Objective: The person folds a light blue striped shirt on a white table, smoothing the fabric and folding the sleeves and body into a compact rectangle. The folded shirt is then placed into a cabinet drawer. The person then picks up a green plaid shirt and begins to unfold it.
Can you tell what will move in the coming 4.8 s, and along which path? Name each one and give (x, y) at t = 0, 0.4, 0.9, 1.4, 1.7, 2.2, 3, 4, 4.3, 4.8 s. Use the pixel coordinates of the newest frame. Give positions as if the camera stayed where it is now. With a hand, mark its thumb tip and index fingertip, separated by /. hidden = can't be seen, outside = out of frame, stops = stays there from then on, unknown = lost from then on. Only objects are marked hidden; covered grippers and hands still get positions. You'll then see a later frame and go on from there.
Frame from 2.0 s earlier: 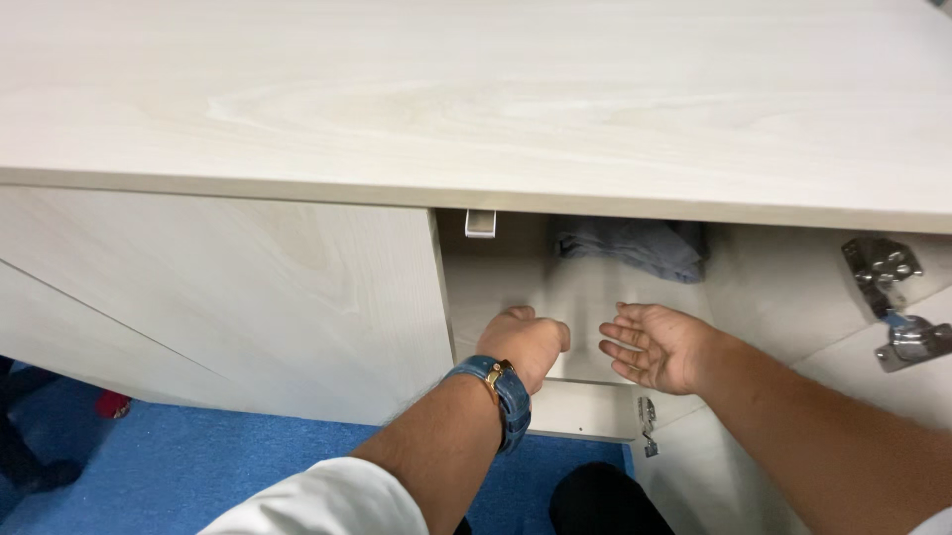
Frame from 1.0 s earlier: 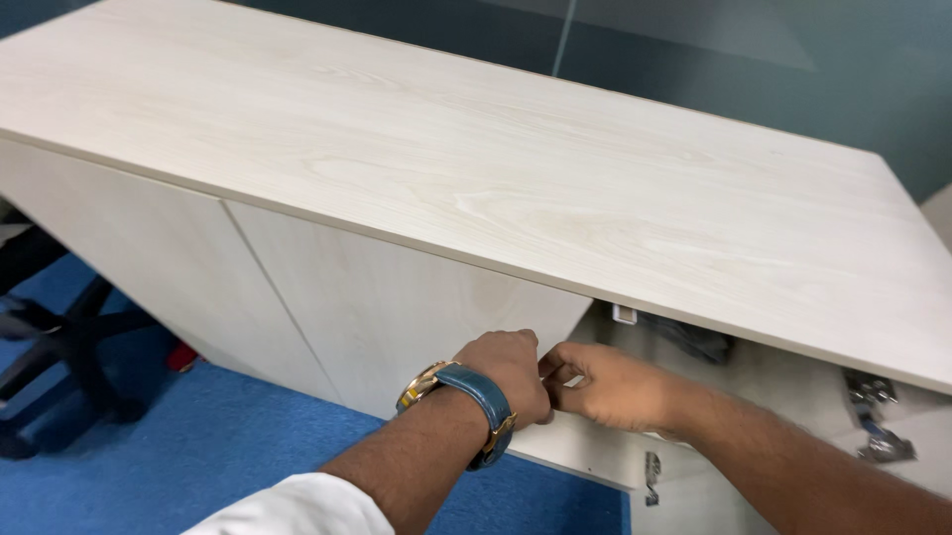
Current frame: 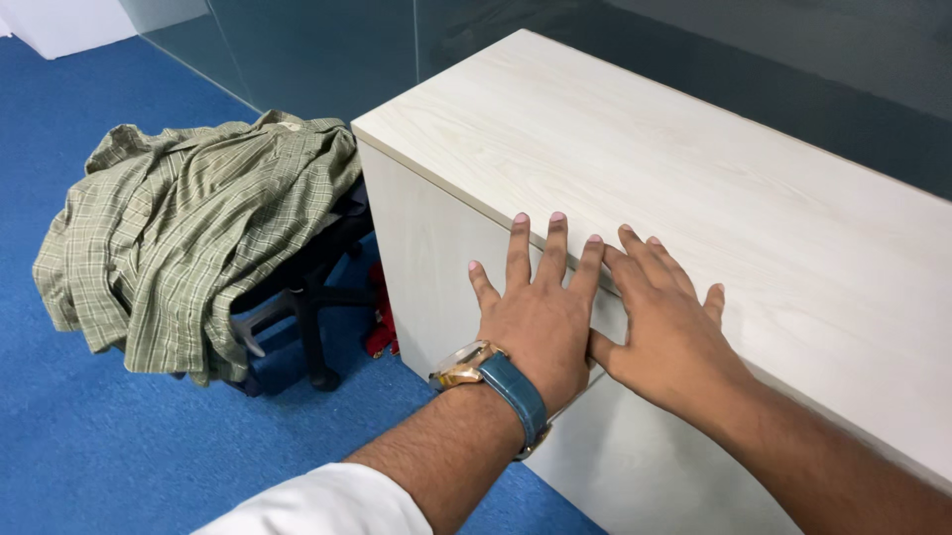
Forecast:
green plaid shirt: (193, 230) (193, 230) (193, 230) (193, 230) (193, 230) (331, 159) (326, 152) (318, 141) (318, 133) (315, 120)
left hand: (573, 355)/(597, 236) (452, 222)/(465, 135) (391, 174)/(396, 130) (329, 153)/(323, 139) (319, 152)/(313, 142) (320, 157)/(319, 155) (337, 152)/(335, 151) (328, 129)/(330, 143) (348, 129)/(345, 129) (359, 95)/(358, 115)
right hand: (586, 347)/(605, 251) (474, 226)/(491, 160) (394, 166)/(412, 148) (359, 143)/(380, 150) (368, 171)/(394, 177) (397, 172)/(410, 184) (386, 144)/(398, 169) (379, 133)/(383, 148) (386, 128)/(385, 135) (368, 98)/(364, 108)

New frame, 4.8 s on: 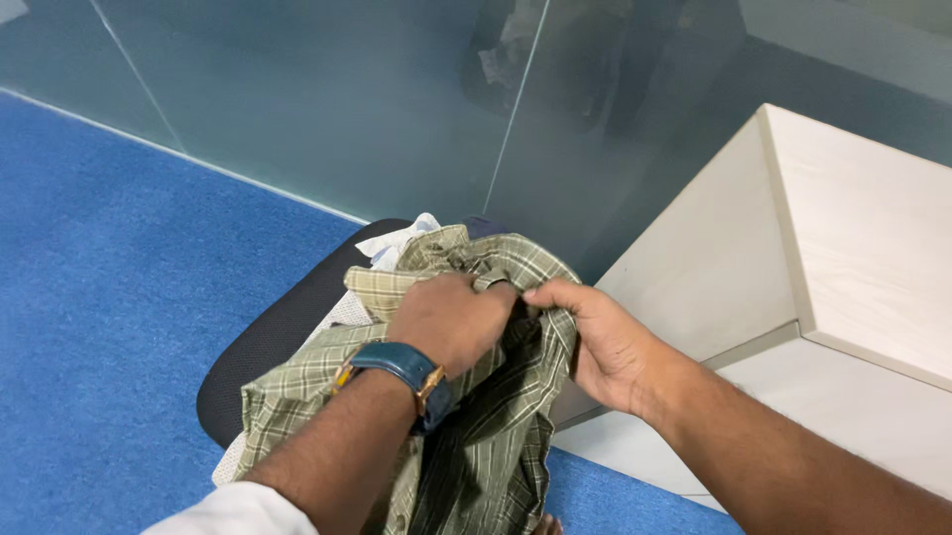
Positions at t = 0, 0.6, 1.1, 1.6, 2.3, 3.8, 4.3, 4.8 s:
green plaid shirt: (469, 394) outside hidden outside outside outside outside outside
left hand: (509, 292)/(480, 306) outside unknown
right hand: (531, 294)/(511, 304) outside/(860, 471) unknown

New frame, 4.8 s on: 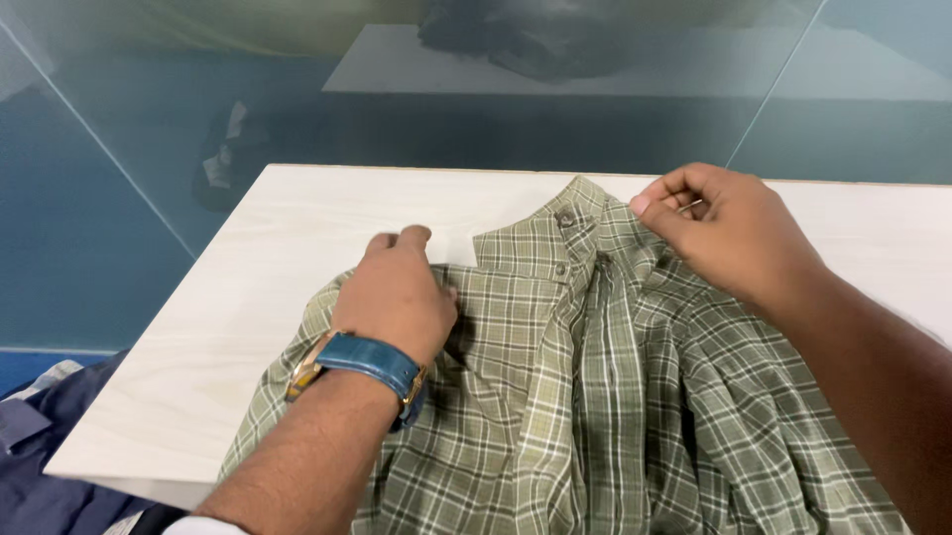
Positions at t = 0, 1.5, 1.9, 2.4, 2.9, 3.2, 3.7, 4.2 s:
green plaid shirt: (573, 386) (572, 352) (565, 342) (566, 334) (574, 337) stops
left hand: (444, 292)/(430, 250) (578, 251)/(571, 226) (570, 254)/(565, 240) (558, 252)/(569, 234) (571, 254)/(569, 258) (570, 257)/(567, 255) (578, 259)/(573, 262) (588, 265)/(582, 257)
right hand: (636, 212)/(648, 219) (596, 326)/(605, 266) (624, 263)/(622, 240) (640, 264)/(641, 255) (638, 265)/(638, 276) (644, 266)/(666, 266) (660, 278)/(659, 288) (641, 274)/(647, 278)

